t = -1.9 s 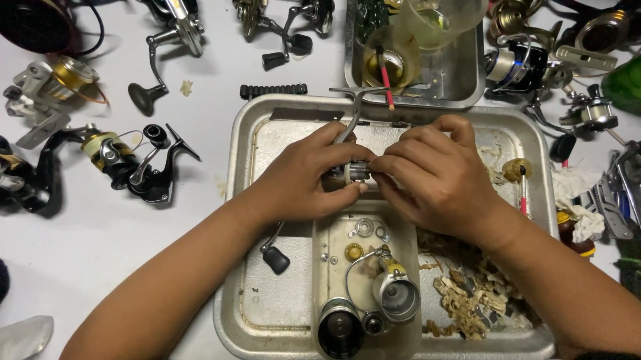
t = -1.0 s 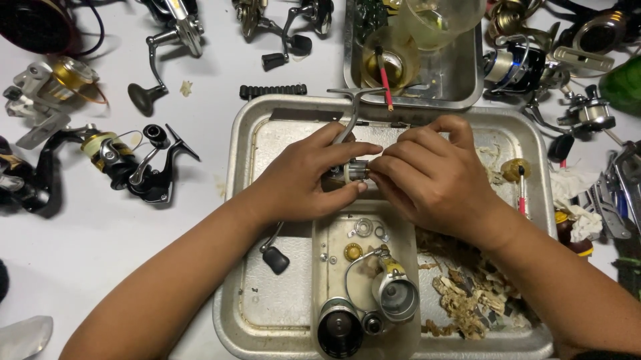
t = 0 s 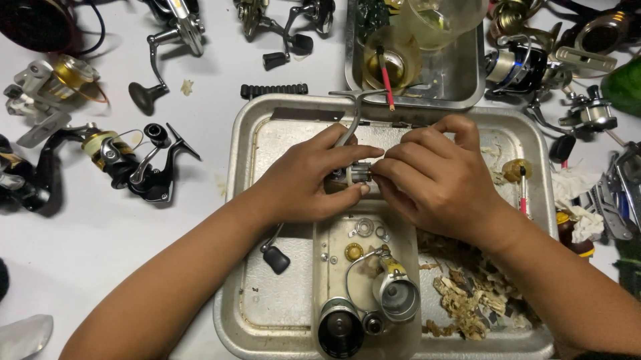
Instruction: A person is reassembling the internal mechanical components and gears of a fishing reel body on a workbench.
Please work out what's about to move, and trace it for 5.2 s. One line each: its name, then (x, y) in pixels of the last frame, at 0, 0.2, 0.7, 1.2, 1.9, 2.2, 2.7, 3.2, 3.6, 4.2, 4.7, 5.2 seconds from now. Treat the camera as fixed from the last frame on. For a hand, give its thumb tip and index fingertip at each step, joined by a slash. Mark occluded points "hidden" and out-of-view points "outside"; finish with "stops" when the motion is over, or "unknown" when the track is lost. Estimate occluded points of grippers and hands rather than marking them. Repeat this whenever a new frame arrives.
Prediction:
silver fishing reel body with shaft: (345, 172) (345, 172) (344, 172) (344, 172) (344, 170) (344, 171) (343, 171) (343, 171) (344, 170) (332, 138) (327, 131) (323, 134)
left hand: (362, 189)/(379, 150) (362, 189)/(380, 150) (360, 189)/(378, 148) (360, 188)/(380, 147) (359, 187)/(379, 144) (359, 188)/(378, 144) (359, 187)/(379, 144) (359, 188)/(380, 143) (359, 187)/(380, 140) (349, 148)/(357, 123) (347, 150)/(334, 84) (346, 153)/(326, 78)
right hand: (371, 167)/(380, 166) (371, 167)/(381, 167) (372, 166)/(379, 168) (370, 164)/(381, 169) (370, 163)/(380, 165) (369, 162)/(380, 166) (372, 162)/(380, 165) (372, 163)/(380, 171) (375, 169)/(379, 158) (399, 161)/(414, 107) (484, 96)/(490, 63) (514, 197)/(513, 173)

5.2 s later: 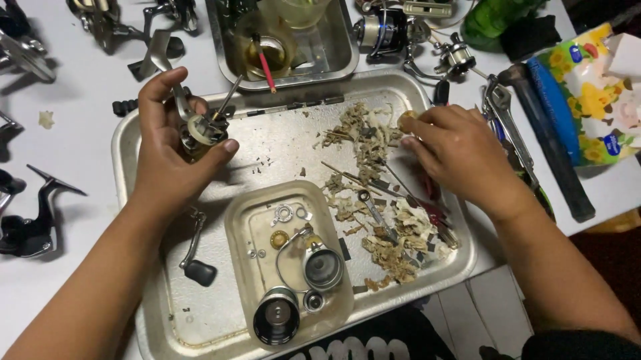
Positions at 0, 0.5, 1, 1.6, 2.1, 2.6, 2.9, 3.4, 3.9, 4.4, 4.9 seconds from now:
silver fishing reel body with shaft: (200, 132) (189, 126) (183, 120) (182, 117) (188, 124) (184, 124) (185, 124) (184, 123) (183, 124) (216, 118) (288, 89)
crumpled white tissue scrap: hidden hidden (379, 116) (371, 125) (384, 128) (373, 126) (389, 135) (368, 136) (354, 142) (334, 149) hidden
left hand: (231, 145)/(183, 75) (217, 141)/(168, 73) (209, 134)/(166, 69) (209, 132)/(166, 68) (216, 137)/(172, 71) (213, 136)/(168, 69) (213, 137)/(168, 69) (213, 135)/(165, 70) (214, 138)/(164, 68) (216, 131)/(191, 61) (282, 101)/(275, 38)
right hand: (406, 147)/(400, 126) (392, 132)/(385, 128) (392, 144)/(386, 132) (394, 140)/(382, 120) (391, 136)/(390, 127) (389, 144)/(382, 128) (396, 134)/(400, 138) (388, 145)/(380, 133) (398, 139)/(375, 118) (351, 130)/(345, 107) (294, 122)/(295, 71)

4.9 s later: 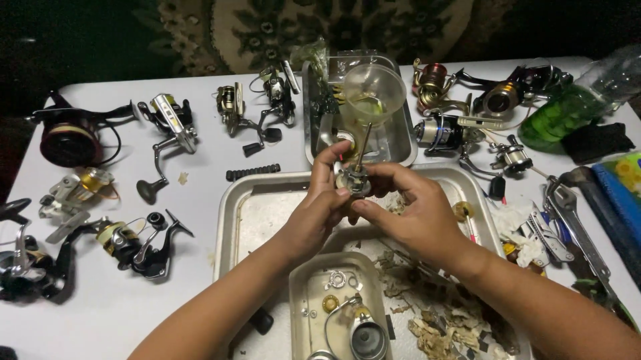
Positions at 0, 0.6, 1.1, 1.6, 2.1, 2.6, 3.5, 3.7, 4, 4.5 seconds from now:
left hand: (348, 190)/(348, 143) (348, 207)/(349, 168) (347, 207)/(353, 178) (350, 205)/(354, 178) (354, 200)/(357, 175) (354, 205)/(357, 172) (344, 195)/(351, 168) (346, 197)/(351, 169) (347, 203)/(348, 167) (344, 209)/(344, 161)
right hand: (354, 206)/(360, 169) (356, 211)/(360, 182) (358, 208)/(360, 179) (358, 209)/(361, 180) (358, 206)/(362, 178) (360, 207)/(362, 174) (374, 189)/(362, 163) (371, 192)/(360, 167) (367, 196)/(357, 173) (364, 201)/(357, 175)

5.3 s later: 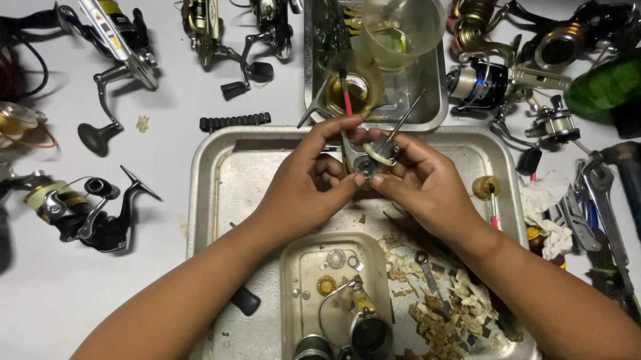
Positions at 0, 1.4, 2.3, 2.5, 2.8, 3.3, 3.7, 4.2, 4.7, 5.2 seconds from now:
silver fishing reel body with shaft: (367, 160) (352, 149) (295, 112) (295, 108) (296, 112) (321, 126) (332, 135) (333, 137) (313, 121) (313, 118)
small round metal bushing: (335, 259) (335, 259) (335, 259) (340, 248) (350, 223) (367, 180) (380, 153) (387, 155) hidden hidden
left hand: (362, 183)/(362, 121) (356, 173)/(357, 126) (293, 128)/(289, 88) (293, 127)/(284, 81) (297, 127)/(293, 96) (326, 148)/(321, 100) (335, 161)/(336, 109) (334, 167)/(336, 115) (317, 139)/(313, 99) (314, 136)/(313, 95)
right hand: (371, 181)/(367, 134) (357, 175)/(374, 114) (345, 274)/(336, 252) (336, 281)/(330, 262) (327, 274)/(328, 259) (369, 195)/(366, 182) (381, 173)/(384, 134) (381, 178)/(387, 141) (359, 273)/(326, 268) (339, 288)/(333, 287)

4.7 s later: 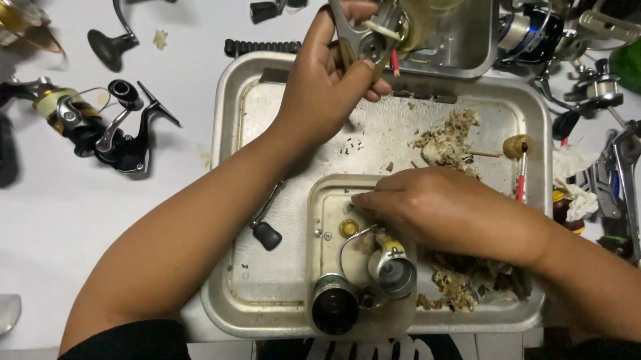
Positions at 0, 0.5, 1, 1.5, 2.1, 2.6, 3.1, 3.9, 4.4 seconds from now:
silver fishing reel body with shaft: (369, 42) (367, 40) (367, 35) (371, 38) (402, 79) (407, 89) (404, 94) (402, 98) (399, 105)
round gold side cap: (348, 229) (349, 225) (351, 219) (354, 213) (419, 98) (412, 100) (413, 100) (406, 109) (405, 115)
left hand: (369, 65)/(373, 15) (366, 62)/(370, 13) (370, 59)/(371, 12) (374, 61)/(373, 13) (402, 104)/(411, 63) (408, 111)/(420, 68) (404, 115)/(420, 73) (400, 117)/(421, 82) (398, 122)/(423, 89)
right hand: (391, 217)/(358, 209) (370, 230)/(365, 228) (358, 235)/(353, 232) (369, 217)/(353, 208) (429, 109)/(436, 89) (422, 110)/(433, 90) (429, 107)/(433, 87) (432, 116)/(421, 90) (426, 123)/(424, 98)

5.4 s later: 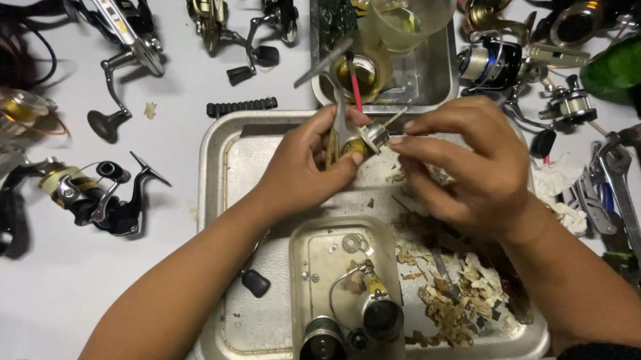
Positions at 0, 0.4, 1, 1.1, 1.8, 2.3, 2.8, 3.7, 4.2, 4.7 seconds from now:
silver fishing reel body with shaft: (353, 142) (296, 101) (271, 135) (271, 135) (290, 147) (293, 156) (298, 155) (289, 145) (283, 145) (283, 146)
round gold side cap: (355, 150) (295, 108) (274, 140) (274, 139) (291, 153) (298, 163) (300, 161) (291, 150) (279, 152) (280, 154)
left hand: (361, 159)/(366, 130) (304, 117)/(306, 73) (281, 150)/(282, 102) (281, 150)/(282, 103) (293, 164)/(302, 114) (300, 173)/(304, 136) (302, 177)/(303, 123) (296, 161)/(297, 105) (288, 154)/(273, 106) (287, 156)/(273, 109)
right hand: (404, 152)/(402, 141) (352, 183)/(357, 176) (331, 183)/(346, 181) (333, 183)/(347, 180) (341, 159)/(343, 159) (306, 161)/(309, 152) (325, 150)/(327, 151) (376, 217)/(371, 210) (404, 202)/(400, 191) (388, 186)/(395, 198)

